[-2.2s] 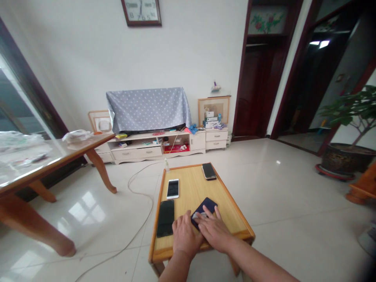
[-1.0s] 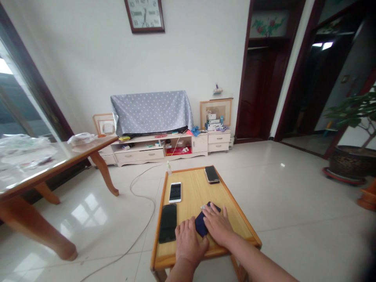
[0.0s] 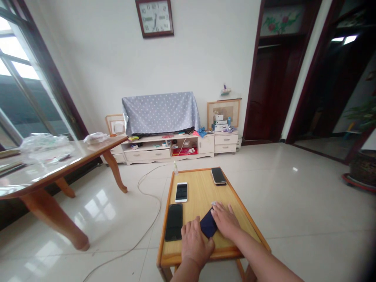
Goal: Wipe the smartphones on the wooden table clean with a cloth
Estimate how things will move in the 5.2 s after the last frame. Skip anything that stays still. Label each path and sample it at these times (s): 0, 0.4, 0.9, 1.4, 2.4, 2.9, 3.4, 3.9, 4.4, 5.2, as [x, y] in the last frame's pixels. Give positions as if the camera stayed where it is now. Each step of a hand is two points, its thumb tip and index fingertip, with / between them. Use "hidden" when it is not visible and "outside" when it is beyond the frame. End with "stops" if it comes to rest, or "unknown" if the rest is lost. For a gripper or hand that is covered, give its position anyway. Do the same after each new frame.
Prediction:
small white cloth: [214, 204] [216, 205] [225, 208] [222, 212] [208, 224] [210, 212] [215, 202] [213, 209] [217, 219] [206, 225]
right hand: [212, 212]/[210, 206] [215, 215]/[213, 208] [224, 218]/[221, 210] [223, 223]/[218, 215] [211, 228]/[205, 226] [210, 220]/[205, 218] [214, 208]/[211, 203] [213, 218]/[209, 211] [220, 226]/[214, 219] [206, 232]/[197, 226]

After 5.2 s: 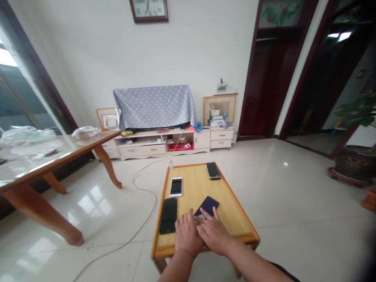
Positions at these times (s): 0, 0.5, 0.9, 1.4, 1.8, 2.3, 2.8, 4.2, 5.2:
small white cloth: [199, 219] [200, 208] [202, 200] [211, 198] [216, 201] [210, 211] [199, 221] [207, 198] [216, 202]
right hand: [199, 226]/[190, 220] [202, 212]/[196, 209] [204, 206]/[199, 202] [210, 207]/[207, 200] [216, 209]/[213, 203] [209, 220]/[204, 216] [201, 228]/[194, 229] [205, 207]/[201, 201] [216, 210]/[212, 204]

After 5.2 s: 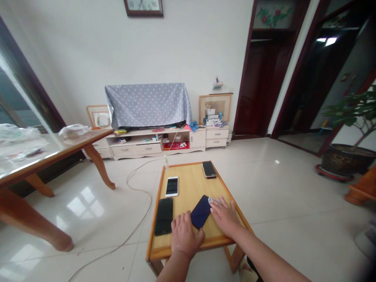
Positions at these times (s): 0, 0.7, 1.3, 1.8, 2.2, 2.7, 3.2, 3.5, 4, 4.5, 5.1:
dark blue smartphone: [201, 212] [202, 211] [201, 211] [200, 212] [201, 212] [202, 212] [202, 212] [201, 212] [201, 212] [204, 211] [210, 209]
small white cloth: [212, 201] [198, 221] [198, 200] [202, 196] [210, 199] [211, 204] [203, 206] [203, 197] [199, 202] [206, 212] [219, 205]
right hand: [212, 209]/[208, 203] [200, 227]/[193, 224] [197, 207]/[193, 203] [200, 206]/[198, 199] [209, 211]/[207, 203] [210, 214]/[206, 208] [203, 215]/[199, 210] [200, 206]/[198, 201] [197, 212]/[194, 205] [207, 226]/[201, 216] [220, 213]/[214, 211]

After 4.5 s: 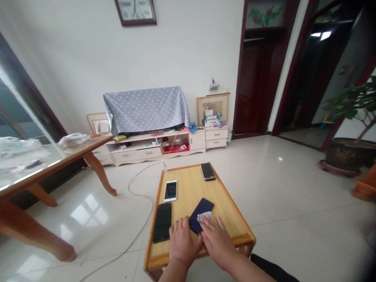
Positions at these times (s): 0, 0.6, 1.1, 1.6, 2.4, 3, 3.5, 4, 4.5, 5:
dark blue smartphone: [201, 215] [200, 214] [200, 214] [200, 212] [203, 189] [205, 176] [207, 171] stops
small white cloth: [203, 217] [216, 209] [217, 215] [212, 224] [217, 206] [220, 197] [218, 195] stops
left hand: [198, 232]/[190, 219] [201, 232]/[195, 217] [204, 228]/[196, 216] [207, 223]/[194, 212] unknown
right hand: [204, 232]/[198, 221] [218, 217]/[211, 215] [220, 214]/[217, 209] [212, 219]/[214, 221] [216, 203]/[218, 207] [221, 193]/[221, 197] [220, 192]/[219, 196] stops

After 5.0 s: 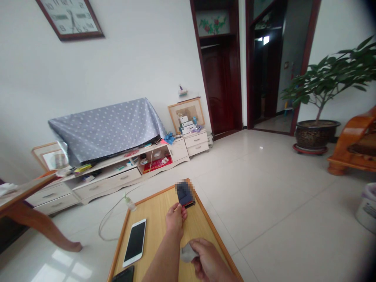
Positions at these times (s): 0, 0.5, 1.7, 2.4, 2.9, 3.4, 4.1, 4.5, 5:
black smartphone: [123, 277] [123, 277] outside outside outside outside [176, 275] [175, 278] [171, 274]
small white cloth: [189, 252] [189, 252] outside outside outside outside outside outside outside
left hand: [182, 204]/[180, 204] [174, 229]/[179, 228] outside outside outside outside outside outside outside
right hand: [189, 245]/[190, 252] [193, 241]/[188, 246] outside outside outside outside outside outside/[181, 281] outside/[175, 277]

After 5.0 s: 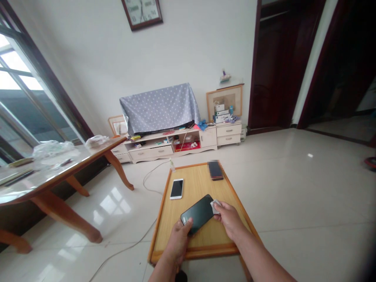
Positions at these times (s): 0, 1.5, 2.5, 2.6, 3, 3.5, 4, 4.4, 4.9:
black smartphone: [198, 214] [200, 217] [197, 221] [196, 221] stops
small white cloth: [216, 207] [212, 210] [200, 217] [193, 222] [192, 221] [183, 224] [191, 212] [201, 203] [202, 211]
left hand: [192, 218]/[197, 213] [199, 235]/[189, 215] [190, 240]/[180, 215] [189, 239]/[180, 215] [186, 239]/[179, 216] [182, 237]/[176, 214] [186, 238]/[174, 212] [188, 239]/[178, 214] [188, 239]/[180, 215]
right hand: [214, 203]/[211, 203] [213, 210]/[212, 213] [199, 225]/[196, 217] [194, 231]/[191, 222] [192, 230]/[190, 221] [182, 232]/[181, 224] [187, 221]/[188, 213] [198, 209]/[199, 202] [203, 216]/[200, 215]

